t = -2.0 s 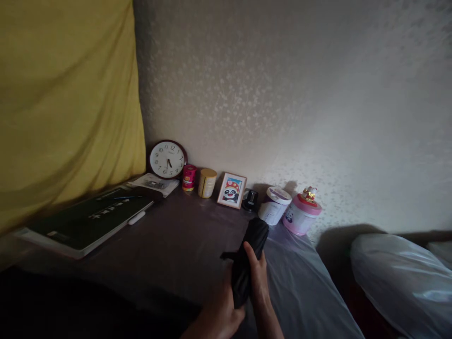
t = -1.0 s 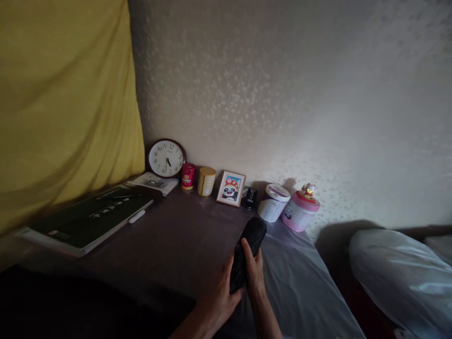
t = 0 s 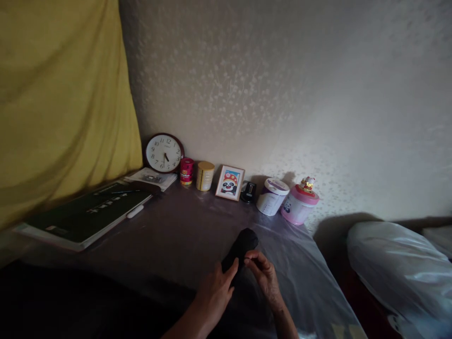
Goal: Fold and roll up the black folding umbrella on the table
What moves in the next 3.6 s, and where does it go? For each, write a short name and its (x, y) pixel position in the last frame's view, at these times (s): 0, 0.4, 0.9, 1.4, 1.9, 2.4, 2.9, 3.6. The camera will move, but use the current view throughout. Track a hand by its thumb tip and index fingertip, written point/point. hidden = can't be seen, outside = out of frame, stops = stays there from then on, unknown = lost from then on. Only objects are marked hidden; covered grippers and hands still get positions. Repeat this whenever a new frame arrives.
black folding umbrella: (237, 256) (236, 256) (236, 258) (232, 262) (233, 260) (232, 262) (223, 255) (221, 253)
left hand: (234, 288)/(236, 260) (226, 290)/(236, 263) (225, 292)/(237, 265) (214, 304)/(225, 257) (207, 300)/(223, 258) (209, 299)/(221, 260) (201, 273)/(201, 249) (193, 271)/(197, 243)
right hand: (247, 260)/(248, 260) (237, 252)/(236, 255) (235, 250)/(233, 253) (258, 253)/(255, 251) (235, 251)/(229, 244) (268, 266)/(264, 262) (268, 269)/(262, 265) (269, 270)/(262, 267)

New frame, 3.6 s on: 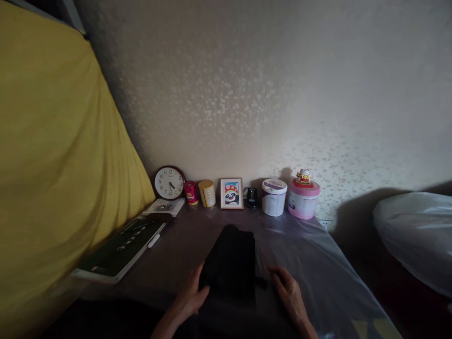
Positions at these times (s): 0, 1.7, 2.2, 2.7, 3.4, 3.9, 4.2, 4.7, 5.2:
black folding umbrella: (227, 264) (238, 260) (245, 261) (260, 273) (259, 275) (261, 280) stops
left hand: (204, 285)/(204, 259) (216, 291)/(209, 302) unknown

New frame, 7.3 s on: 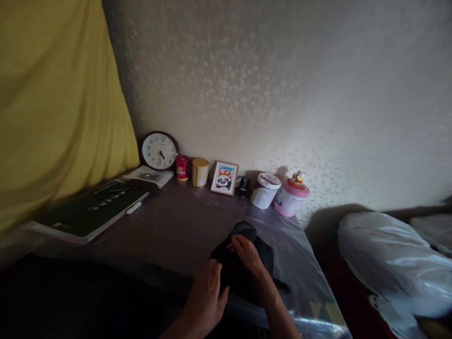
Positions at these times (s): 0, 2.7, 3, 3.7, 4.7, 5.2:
left hand: (225, 287)/(224, 266) (223, 297)/(235, 256) (225, 297)/(235, 257) (231, 284)/(235, 271) (232, 282)/(238, 255) (234, 277)/(237, 253)
right hand: (233, 238)/(228, 239) (264, 241)/(260, 244) unknown

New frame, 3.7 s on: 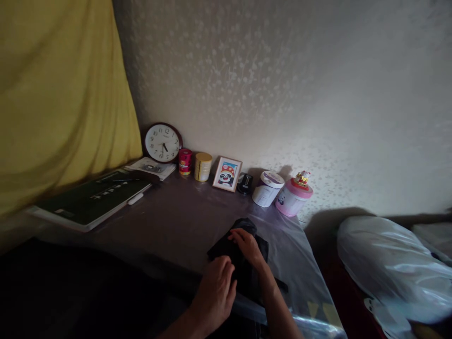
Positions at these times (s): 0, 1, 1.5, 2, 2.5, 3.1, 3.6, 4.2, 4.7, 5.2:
left hand: (230, 281)/(234, 268) (230, 279)/(238, 252) (233, 274)/(237, 250) (231, 267)/(234, 249) (230, 272)/(233, 249) (228, 265)/(230, 246) (230, 267)/(231, 248) (229, 269)/(232, 248) (226, 273)/(234, 249) (228, 274)/(235, 251)
right hand: (234, 232)/(229, 232) (244, 220)/(238, 221) unknown

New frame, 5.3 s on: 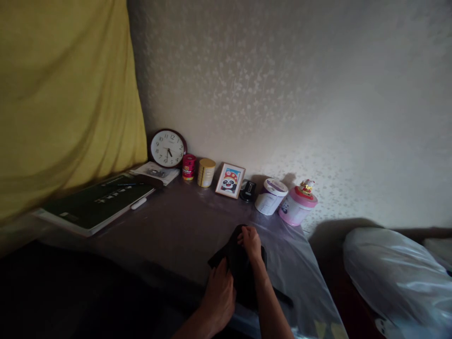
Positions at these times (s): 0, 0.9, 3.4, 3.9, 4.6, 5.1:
left hand: (230, 287)/(236, 263) (226, 291)/(240, 263) (219, 293)/(220, 253) (220, 292)/(223, 253) (220, 296)/(225, 261) (225, 298)/(235, 268)
right hand: (245, 227)/(242, 228) (237, 251)/(229, 247) unknown

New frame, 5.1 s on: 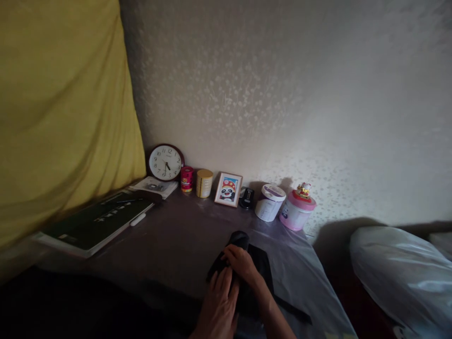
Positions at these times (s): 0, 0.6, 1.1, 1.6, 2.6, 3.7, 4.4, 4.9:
left hand: (229, 313)/(238, 280) (219, 297)/(238, 273) (222, 312)/(237, 274) (221, 319)/(235, 272) (228, 316)/(235, 279) (233, 292)/(235, 282) (226, 296)/(234, 266) (225, 299)/(234, 267)
right hand: (225, 249)/(221, 256) (236, 238)/(230, 237) (234, 240)/(229, 241) (274, 265)/(269, 268) (241, 239)/(241, 236) (226, 250)/(222, 255) (236, 241)/(230, 242) (259, 239)/(255, 238)

